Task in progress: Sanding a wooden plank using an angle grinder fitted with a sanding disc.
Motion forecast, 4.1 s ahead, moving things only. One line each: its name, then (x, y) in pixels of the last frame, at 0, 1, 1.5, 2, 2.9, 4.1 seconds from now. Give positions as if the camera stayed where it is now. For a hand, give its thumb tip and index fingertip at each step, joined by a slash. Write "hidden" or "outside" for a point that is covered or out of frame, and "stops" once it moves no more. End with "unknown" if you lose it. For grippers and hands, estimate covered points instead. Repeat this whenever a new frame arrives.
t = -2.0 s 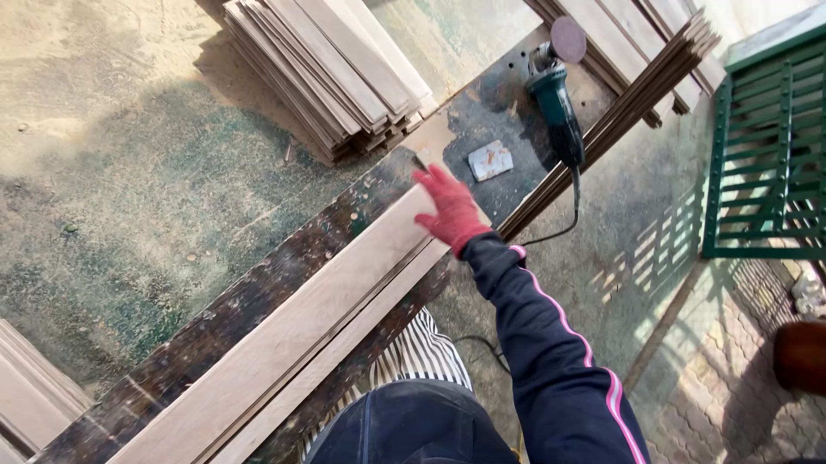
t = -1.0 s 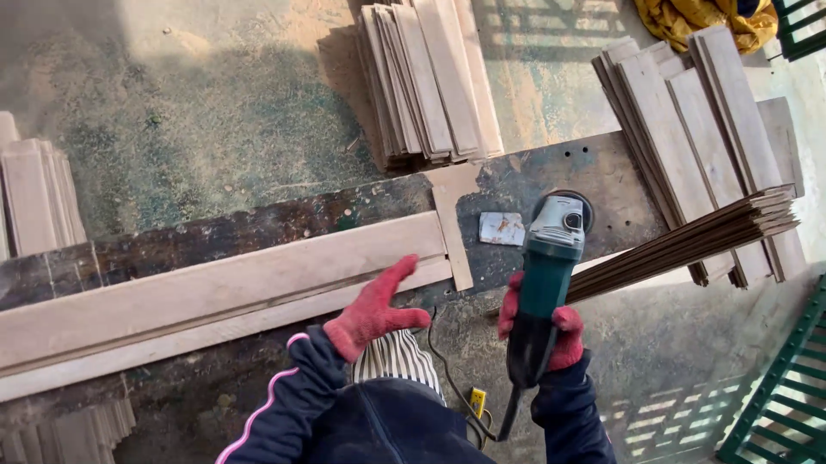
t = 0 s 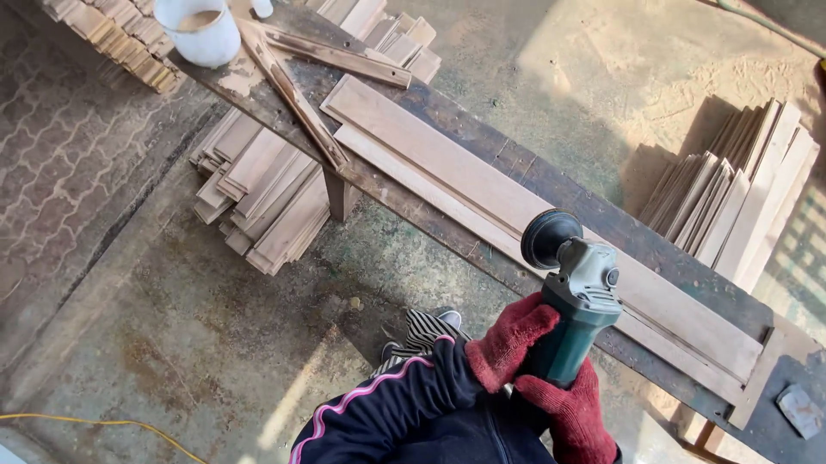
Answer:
teal angle grinder with sanding disc: (572, 322) (537, 210) (501, 201) (511, 216) (413, 152) (465, 174)
left hand: (551, 316)/(568, 306) (533, 250)/(544, 233) (510, 238)/(510, 230) (522, 250)/(513, 244) (439, 190)/(432, 190) (483, 213)/(475, 207)
right hand: (524, 387)/(541, 345) (485, 285)/(509, 267) (462, 267)/(480, 263) (466, 266)/(485, 275) (381, 208)/(406, 210) (427, 226)/(449, 233)

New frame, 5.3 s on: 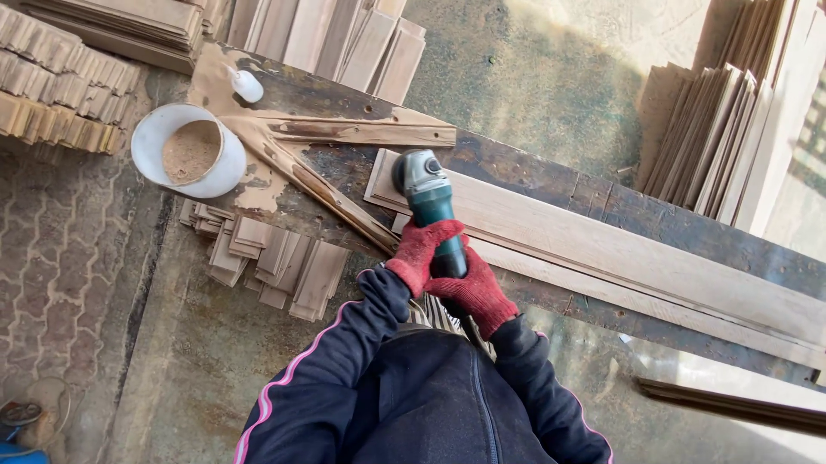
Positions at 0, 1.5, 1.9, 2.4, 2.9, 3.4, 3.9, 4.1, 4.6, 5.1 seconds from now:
teal angle grinder with sanding disc: (431, 206) (551, 265) (452, 229) (445, 218) (600, 260) (491, 223) (412, 221) (459, 223) (437, 219) (450, 218)
left hand: (466, 226)/(449, 214) (577, 293)/(555, 274) (488, 246)/(467, 236) (483, 233)/(461, 225) (629, 291)/(599, 270) (516, 241)/(497, 230) (454, 232)/(435, 226) (484, 240)/(467, 230) (468, 232)/(451, 226) (481, 232)/(463, 224)
right hand: (418, 290)/(441, 266) (523, 335)/(541, 326) (443, 307)/(461, 290) (437, 302)/(456, 282) (559, 326)/(573, 321) (470, 297)/(488, 287) (415, 299)/(435, 281) (440, 302)/(462, 289) (432, 298)/(452, 285) (439, 294)/(460, 281)

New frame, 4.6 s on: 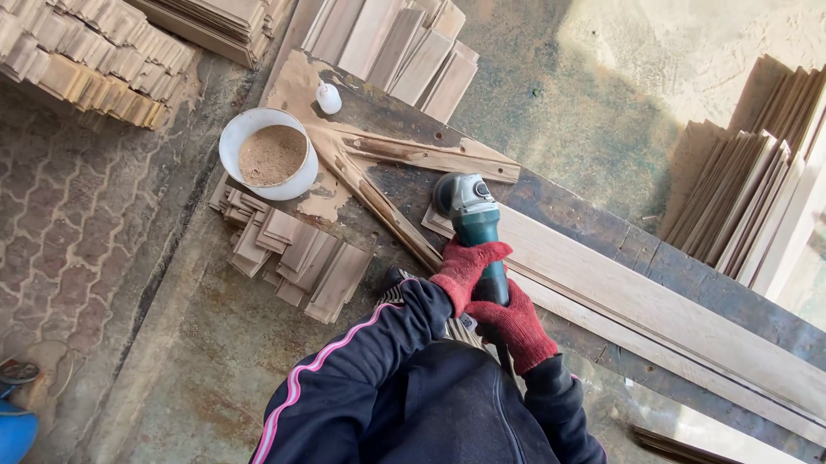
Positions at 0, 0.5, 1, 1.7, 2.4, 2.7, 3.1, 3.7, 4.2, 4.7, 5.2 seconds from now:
teal angle grinder with sanding disc: (476, 229) (490, 230) (568, 271) (501, 245) (609, 282) (664, 306) (571, 254) (483, 236) (486, 239) (621, 309) (508, 249)
left hand: (506, 248)/(484, 237) (520, 250)/(499, 238) (590, 300)/(566, 278) (529, 270)/(509, 253) (624, 310)/(601, 287) (675, 336)/(646, 307) (589, 280)/(566, 260) (506, 259)/(489, 243) (515, 267)/(496, 250) (632, 342)/(610, 312) (534, 276)/(513, 255)
right hand: (466, 309)/(484, 298) (472, 306)/(491, 295) (525, 335)/(542, 332) (479, 320)/(496, 312) (573, 339)/(583, 331) (621, 347)/(629, 342) (540, 318)/(550, 310) (459, 305)/(475, 295) (465, 314)/(481, 303) (569, 353)/(579, 350) (485, 325)/(499, 309)

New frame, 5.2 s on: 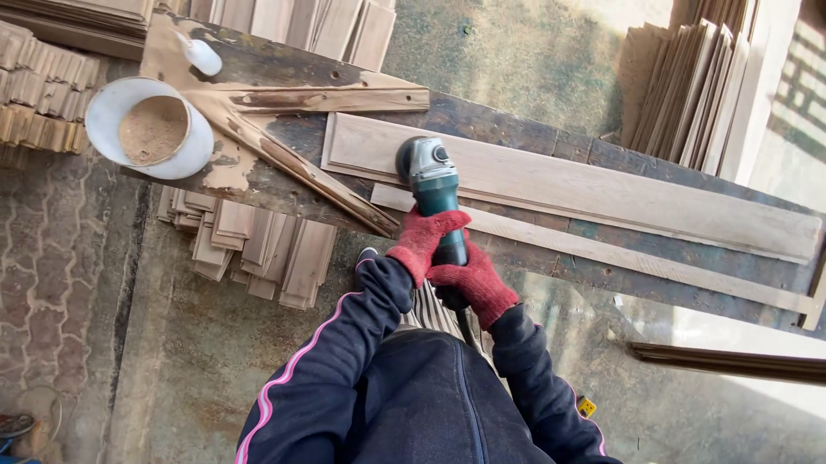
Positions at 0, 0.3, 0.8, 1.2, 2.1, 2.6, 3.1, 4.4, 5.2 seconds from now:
teal angle grinder with sanding disc: (436, 197) (471, 207) (469, 216) (479, 218) (445, 198) (404, 198) (435, 204) (452, 203) (488, 208)
left hand: (470, 218)/(449, 205) (497, 231)/(479, 212) (500, 240)/(480, 226) (506, 240)/(487, 223) (479, 212)/(458, 204) (437, 203)/(418, 199) (469, 215)/(450, 207) (487, 220)/(466, 209) (518, 229)/(496, 216)
right hand: (427, 280)/(443, 262) (444, 279)/(461, 267) (454, 292)/(468, 278) (456, 291)/(470, 278) (443, 278)/(456, 261) (421, 276)/(432, 259) (439, 284)/(452, 268) (453, 282)/(466, 266) (475, 284)/(488, 273)

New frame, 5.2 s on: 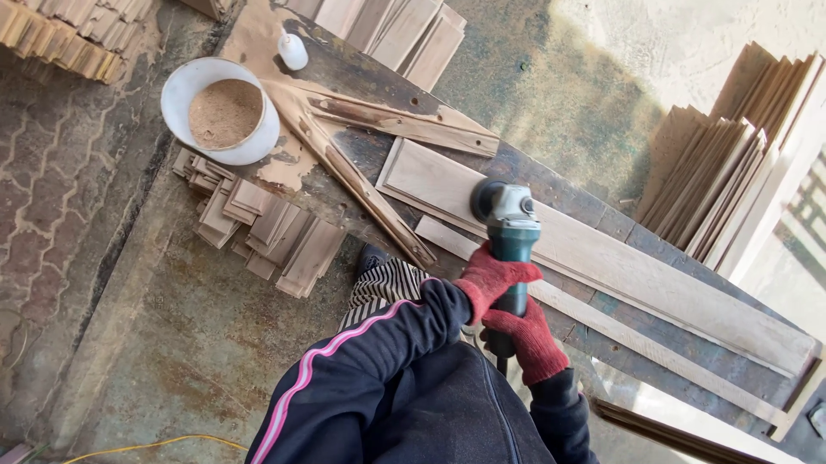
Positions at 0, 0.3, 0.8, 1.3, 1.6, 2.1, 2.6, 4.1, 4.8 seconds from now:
teal angle grinder with sanding disc: (512, 242) (537, 261) (451, 219) (429, 195) (466, 215) (479, 217) (584, 261) (579, 268) (447, 221)
left hand: (537, 273)/(516, 252) (558, 294)/(539, 270) (478, 242)/(459, 228) (459, 217)/(443, 207) (494, 240)/(474, 225) (506, 245)/(483, 228) (602, 297)/(576, 271) (591, 303)/(567, 275) (475, 247)/(454, 233)
right hand: (480, 313)/(493, 304) (508, 328)/(510, 317) (434, 299)/(449, 283) (412, 274)/(432, 260) (441, 291)/(458, 280) (459, 292)/(475, 279) (536, 314)/(546, 312) (528, 319)/(538, 313) (426, 297)/(442, 278)

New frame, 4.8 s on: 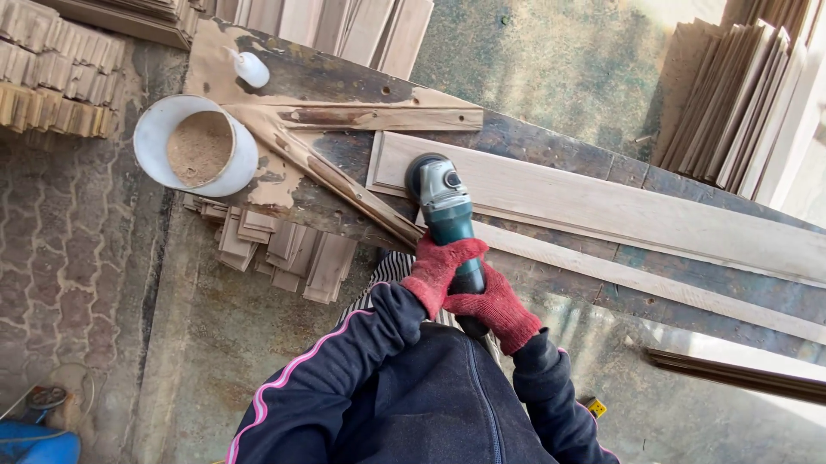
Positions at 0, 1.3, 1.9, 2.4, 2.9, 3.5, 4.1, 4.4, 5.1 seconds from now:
teal angle grinder with sanding disc: (449, 222) (594, 225) (564, 219) (631, 243) (612, 253) (604, 255) (560, 249) (578, 253) (603, 253)
left hand: (484, 242)/(462, 229) (625, 258)/(594, 233) (594, 242)/(565, 226) (670, 270)/(631, 249) (648, 279)/(612, 257) (644, 281)/(609, 260) (600, 271)/(567, 254) (620, 279)/(586, 257) (644, 277)/(605, 254)
right hand: (440, 306)/(455, 281) (562, 296)/(572, 285) (549, 296)/(558, 280) (613, 317)/(616, 299) (602, 331)/(606, 308) (591, 337)/(594, 311) (563, 333)/(566, 301) (575, 334)/(574, 307) (591, 333)/(594, 314)

